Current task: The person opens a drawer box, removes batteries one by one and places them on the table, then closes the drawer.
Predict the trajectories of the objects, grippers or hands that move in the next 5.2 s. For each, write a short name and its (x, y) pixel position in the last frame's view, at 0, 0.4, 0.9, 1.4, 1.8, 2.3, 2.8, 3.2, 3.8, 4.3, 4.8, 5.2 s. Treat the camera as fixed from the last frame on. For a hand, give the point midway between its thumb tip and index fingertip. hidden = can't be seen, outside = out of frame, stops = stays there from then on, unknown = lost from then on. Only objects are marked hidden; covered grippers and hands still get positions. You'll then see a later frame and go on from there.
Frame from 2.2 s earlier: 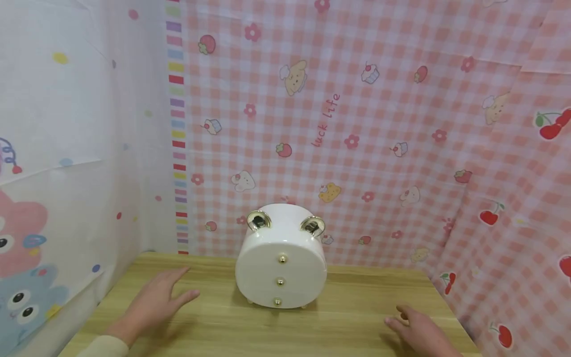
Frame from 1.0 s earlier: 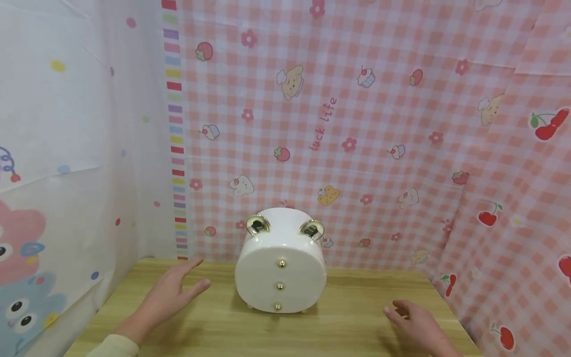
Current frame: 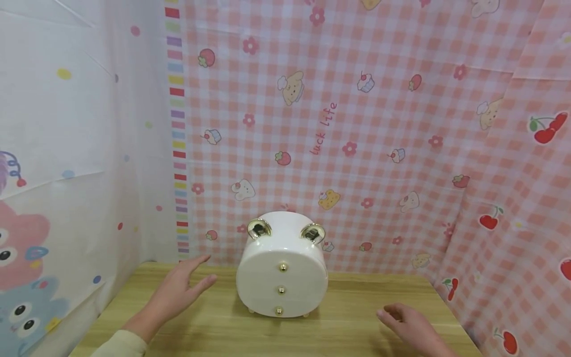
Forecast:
left hand: (216, 261) (217, 256) (222, 252) (230, 239) (237, 231) (249, 229) (256, 228) (258, 228) (260, 225) stops
right hand: (375, 304) (366, 304) (356, 306) (345, 308) (334, 311) (322, 313) (310, 311) (301, 309) (289, 301) (287, 288) (285, 272) (281, 268)

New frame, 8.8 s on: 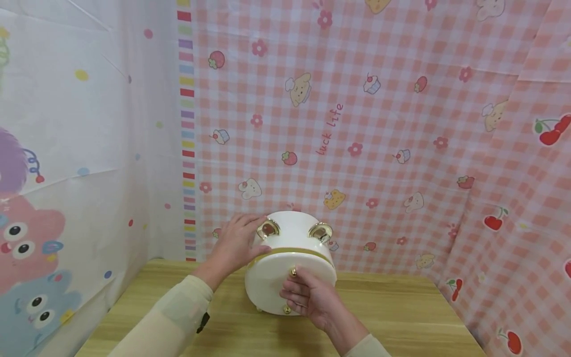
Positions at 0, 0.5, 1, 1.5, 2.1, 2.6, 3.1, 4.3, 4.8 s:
white drawer with gold knob: (293, 268) (293, 269) (293, 271) (293, 272) (293, 274) (294, 276) (294, 279) (293, 285) (292, 289)
right hand: (289, 268) (289, 270) (290, 273) (290, 276) (292, 279) (291, 282) (291, 286) (289, 295) (289, 299)

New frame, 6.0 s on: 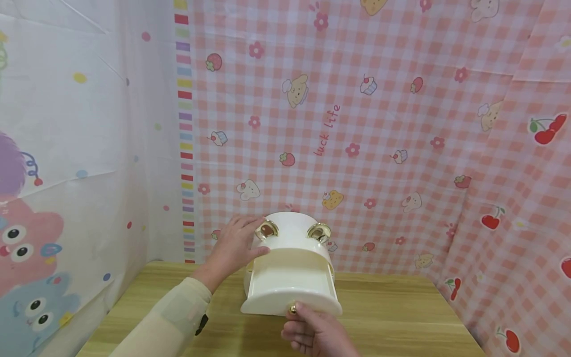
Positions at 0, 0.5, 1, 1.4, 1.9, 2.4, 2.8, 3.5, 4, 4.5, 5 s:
right hand: (289, 303) (289, 304) (291, 306) (303, 317) (322, 289) (309, 263) (304, 272) (301, 285) (294, 285) (289, 283) (284, 283)

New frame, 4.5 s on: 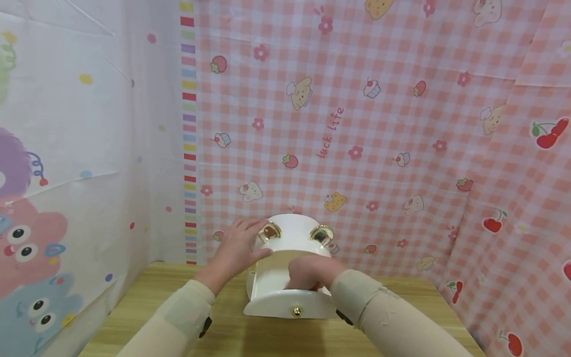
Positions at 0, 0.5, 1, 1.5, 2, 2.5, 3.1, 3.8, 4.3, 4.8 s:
small dark battery: hidden hidden hidden (298, 284) (303, 280) (305, 278) (309, 278) (308, 278) (310, 275) (316, 271)
right hand: (292, 284) (287, 285) (285, 292) (301, 290) (299, 287) (303, 283) (306, 281) (304, 281) (306, 278) (311, 274)

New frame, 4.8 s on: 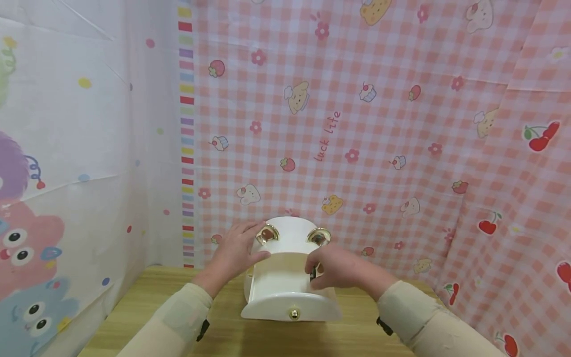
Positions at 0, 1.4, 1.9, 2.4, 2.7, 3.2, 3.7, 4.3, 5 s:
small dark battery: (313, 273) (357, 257) (367, 263) (368, 275) (368, 281) (368, 291) (367, 298) (364, 304) (357, 311)
right hand: (308, 276) (348, 255) (357, 260) (358, 272) (359, 279) (359, 290) (357, 296) (356, 301) (350, 309)

